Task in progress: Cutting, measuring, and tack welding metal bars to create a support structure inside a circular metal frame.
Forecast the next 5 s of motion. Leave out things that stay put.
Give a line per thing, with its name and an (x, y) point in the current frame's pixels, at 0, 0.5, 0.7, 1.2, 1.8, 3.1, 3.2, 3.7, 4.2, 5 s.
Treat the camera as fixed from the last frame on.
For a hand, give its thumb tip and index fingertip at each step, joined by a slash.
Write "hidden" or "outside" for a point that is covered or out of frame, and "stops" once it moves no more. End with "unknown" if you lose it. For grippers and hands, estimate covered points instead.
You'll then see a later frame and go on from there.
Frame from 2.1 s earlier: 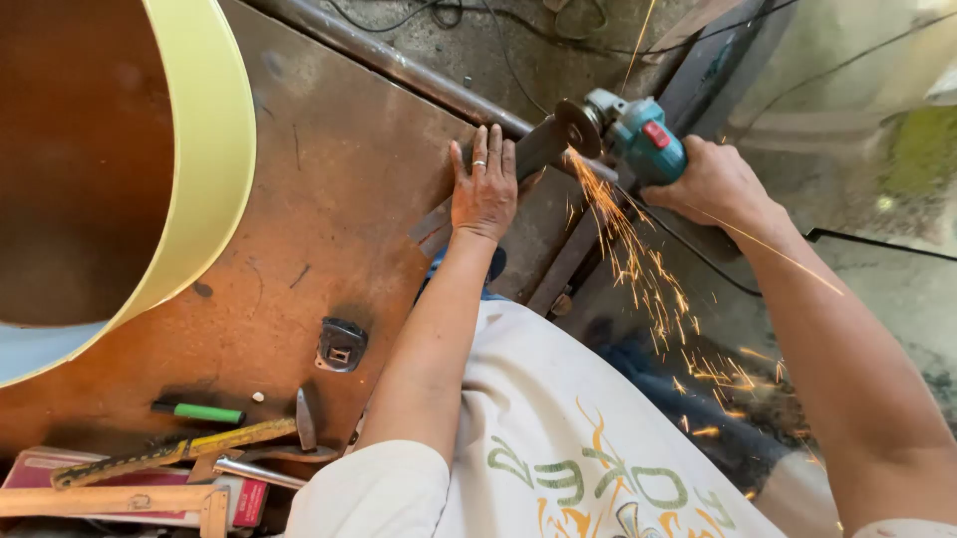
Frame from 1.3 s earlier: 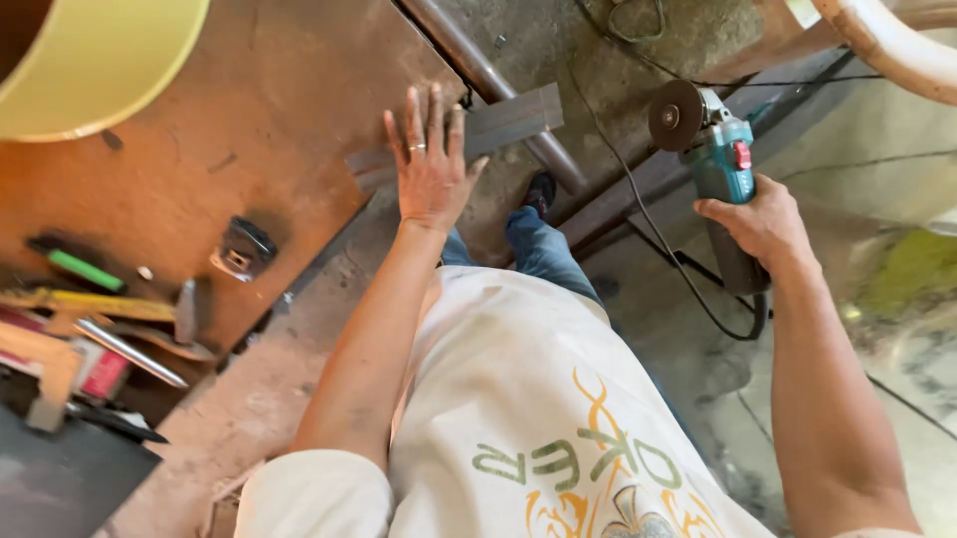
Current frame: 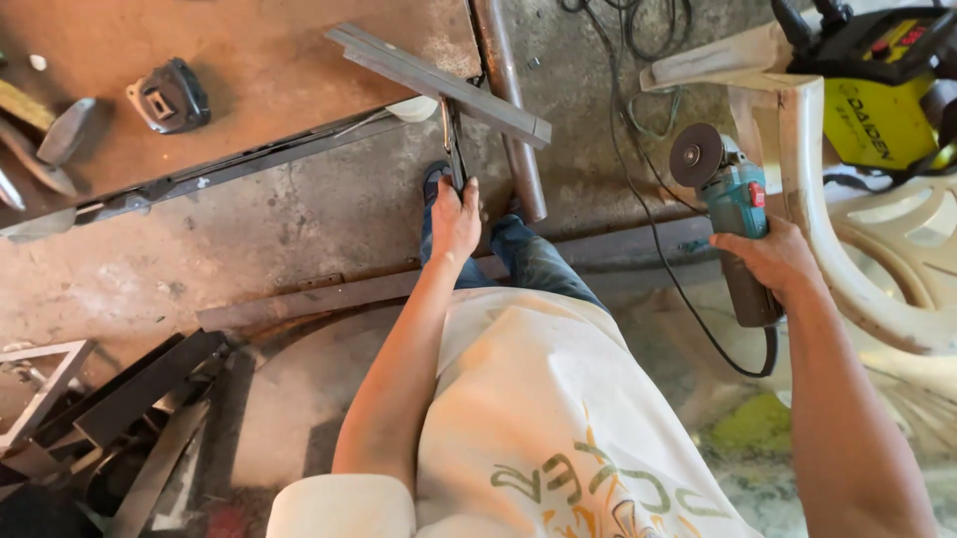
teal angle grinder: (736, 214) (723, 207) (708, 189) (692, 158) (656, 121) (644, 100) (644, 100) (653, 104) (647, 104) (640, 109)
gray metal angle bar: (441, 87) (471, 32) (492, 3) outside (473, 2) (482, 10) (484, 13) (486, 18) (487, 20) (492, 32)
locking pliers: (453, 154) (453, 99) (458, 63) (450, 64) (442, 58) (444, 53) (446, 52) (443, 53) (444, 55) (445, 65)
left hand: (474, 180)/(462, 178) (459, 132)/(439, 138) (461, 94)/(439, 96) (449, 96)/(431, 101) (451, 79)/(436, 99) (451, 82)/(434, 97) stops
right hand: (718, 244)/(734, 230) (702, 235)/(729, 220) (682, 225)/(723, 198) (664, 201)/(711, 167) (643, 163)/(684, 122) (636, 145)/(672, 101) (636, 145)/(669, 100) (643, 148)/(681, 97) (636, 150)/(673, 94) (628, 153)/(671, 105)

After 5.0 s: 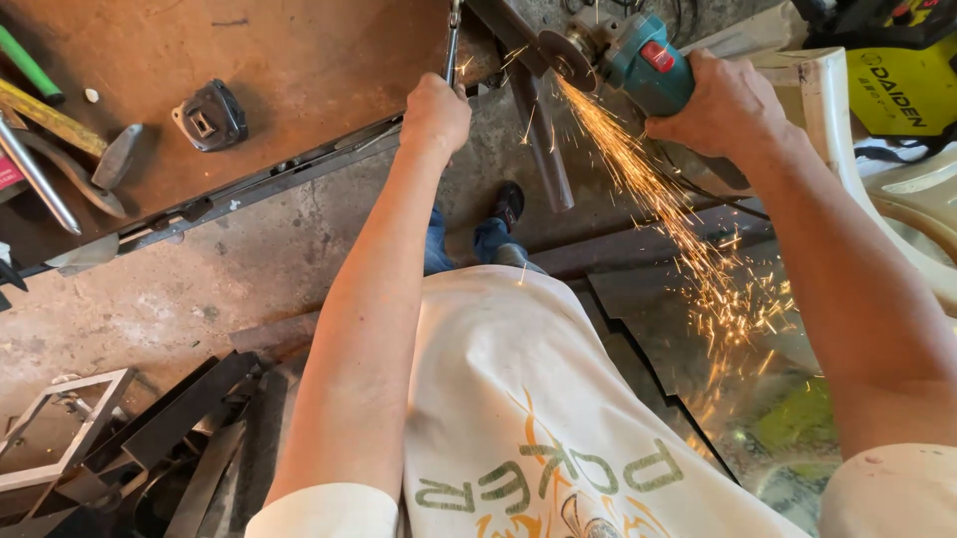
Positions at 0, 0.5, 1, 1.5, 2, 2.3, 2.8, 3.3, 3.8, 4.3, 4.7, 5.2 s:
right hand: (649, 131)/(690, 76) (654, 126)/(694, 79) (653, 134)/(691, 88) (654, 137)/(690, 87) (652, 139)/(692, 87) (649, 137)/(688, 89) (647, 132)/(686, 86) (648, 139)/(690, 96) (651, 146)/(692, 94) (648, 143)/(693, 95) (644, 142)/(689, 93) (644, 143)/(685, 97)

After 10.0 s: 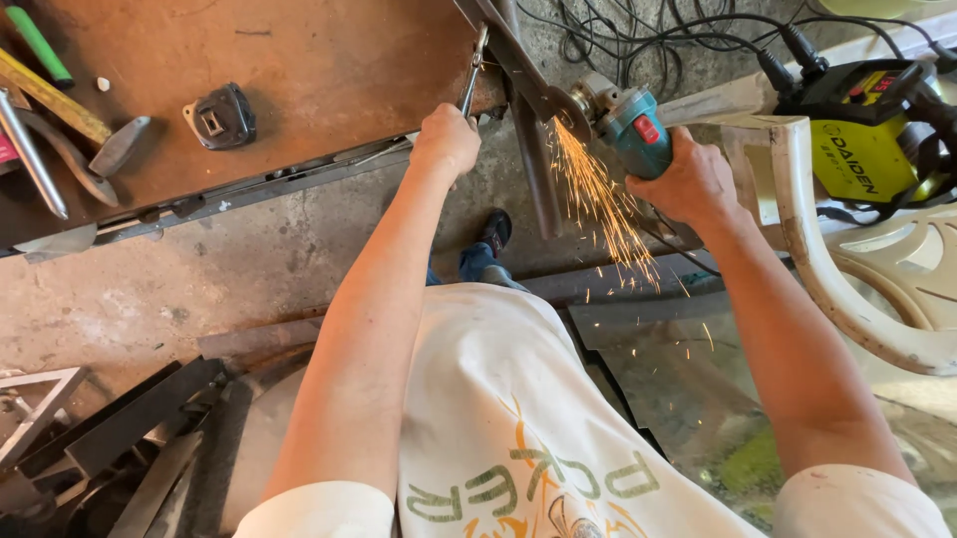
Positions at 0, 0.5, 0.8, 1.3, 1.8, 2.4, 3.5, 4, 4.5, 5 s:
teal angle grinder: (641, 142) (642, 140) (637, 148) (649, 145) (642, 152) (643, 156) (641, 155) (643, 153) (637, 158) (645, 161)
right hand: (629, 181)/(669, 146) (627, 183)/(670, 151) (629, 191)/(670, 159) (634, 186)/(675, 159) (632, 191)/(673, 159) (627, 192)/(665, 170) (631, 192)/(670, 167) (630, 189)/(669, 160) (626, 193)/(668, 170) (636, 199)/(674, 172)

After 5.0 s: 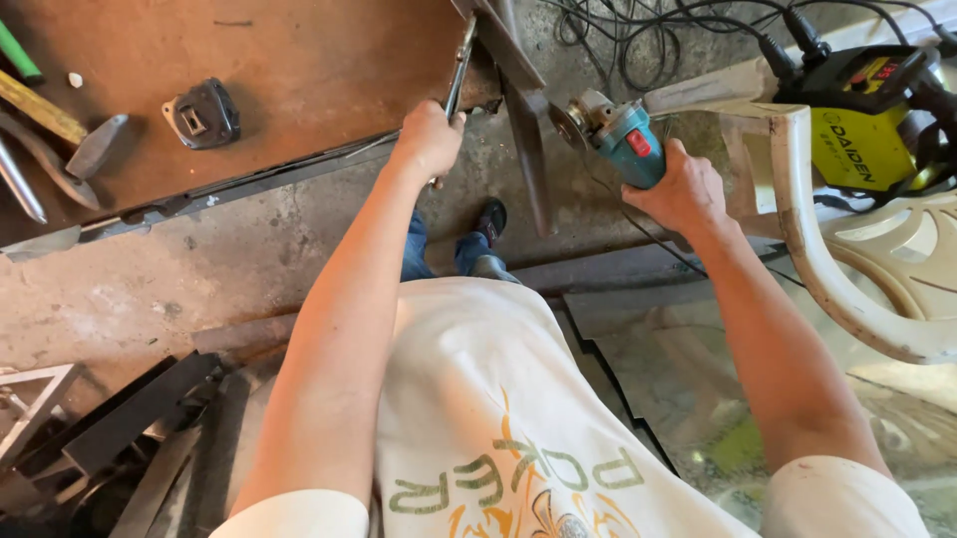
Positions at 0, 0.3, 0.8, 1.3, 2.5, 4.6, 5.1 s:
teal angle grinder: (634, 152) (646, 157) (659, 153) (638, 139) (698, 188) outside outside
gray metal angle bar: (493, 33) (474, 35) outside outside (263, 18) hidden hidden
locking pliers: (455, 93) (448, 86) (466, 76) (470, 74) (348, 70) hidden hidden
left hand: (458, 120)/(441, 133) (451, 116)/(429, 148) (456, 105)/(451, 131) (466, 100)/(465, 124) (351, 76)/(352, 99) outside outside
right hand: (625, 192)/(665, 163) (632, 196)/(678, 170) (634, 194)/(667, 163) (616, 186)/(646, 150) (732, 172)/(678, 183) outside/(955, 80) outside/(946, 82)

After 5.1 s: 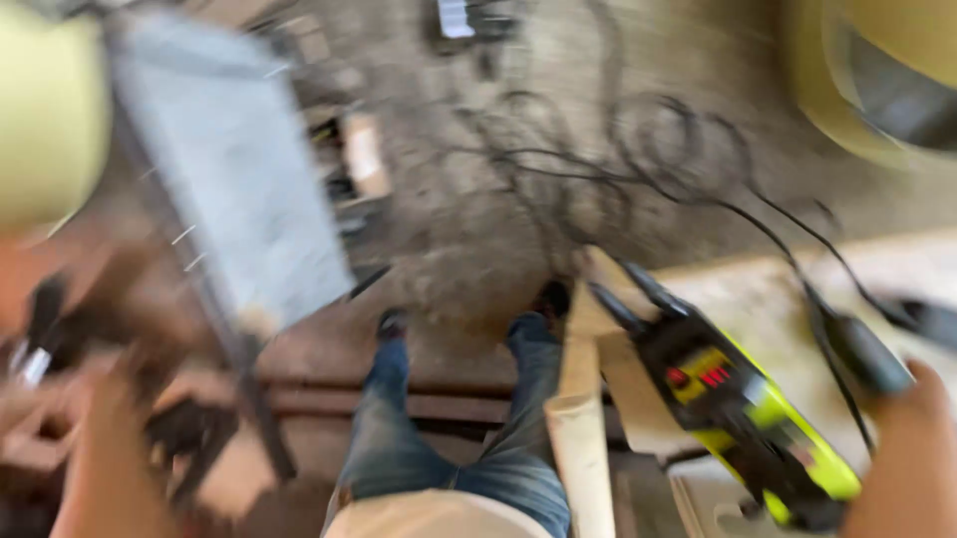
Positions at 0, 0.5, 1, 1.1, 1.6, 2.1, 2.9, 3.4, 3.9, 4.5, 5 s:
teal angle grinder: (882, 366) outside hidden hidden hidden hidden hidden hidden hidden hidden hidden
gray metal angle bar: hidden (14, 348) (48, 387) (49, 383) (5, 374) (34, 355) stops
locking pliers: hidden (111, 358) (175, 368) (173, 365) (130, 351) (165, 336) (248, 288) (188, 306) (175, 298) stops
pale yellow circular metal frame: (37, 112) (37, 112) (37, 112) (37, 112) (37, 112) (37, 112) outside (38, 143) (5, 172) stops
left hand: (188, 295)/(194, 299) (110, 374)/(118, 382) (105, 428)/(124, 430) (99, 425)/(122, 426) (74, 426)/(74, 441) (33, 457)/(58, 446) outside outside outside outside outside
right hand: (814, 235)/(801, 237) (502, 413)/(521, 390) (169, 418)/(198, 410) (156, 412)/(185, 407) (112, 378)/(169, 384) (153, 355)/(205, 366) (165, 329)/(189, 293) (99, 340)/(82, 313) outside outside outside

